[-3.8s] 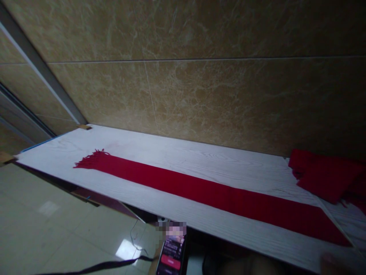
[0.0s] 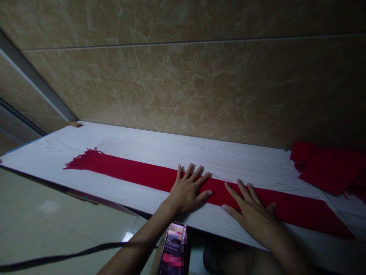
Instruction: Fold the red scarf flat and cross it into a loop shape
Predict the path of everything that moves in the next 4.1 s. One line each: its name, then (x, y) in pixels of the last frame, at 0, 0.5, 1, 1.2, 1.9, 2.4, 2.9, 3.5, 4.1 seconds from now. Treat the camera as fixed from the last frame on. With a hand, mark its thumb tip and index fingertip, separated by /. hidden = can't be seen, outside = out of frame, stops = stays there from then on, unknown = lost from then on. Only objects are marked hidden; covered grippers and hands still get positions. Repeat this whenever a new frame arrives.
right hand: (226, 203)/(225, 185) (224, 194)/(228, 177) (224, 192)/(230, 176) (226, 193)/(232, 177) (238, 190)/(243, 176) (261, 189)/(265, 178) (296, 204)/(287, 189) (299, 195)/(285, 185) (294, 192)/(281, 182)

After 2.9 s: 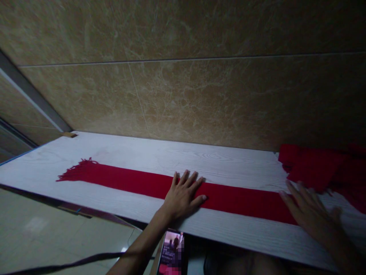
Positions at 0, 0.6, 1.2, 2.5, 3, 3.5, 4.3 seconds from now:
right hand: (285, 203)/(277, 189) (288, 195)/(275, 185) (283, 192)/(271, 182) unknown

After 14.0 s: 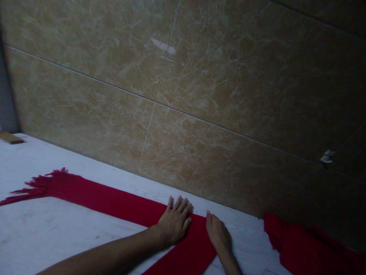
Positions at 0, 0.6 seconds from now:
long red fringed scarf: (196, 235) (208, 227)
right hand: (210, 212)/(207, 222) (223, 210)/(222, 222)

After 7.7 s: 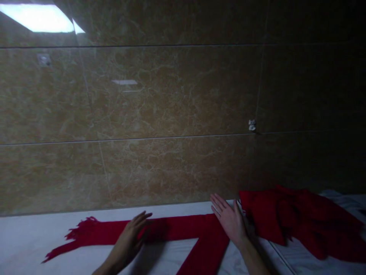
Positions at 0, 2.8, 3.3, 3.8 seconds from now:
right hand: (233, 198)/(213, 194) (205, 195)/(203, 199) (206, 196)/(204, 200) (201, 201)/(204, 212)

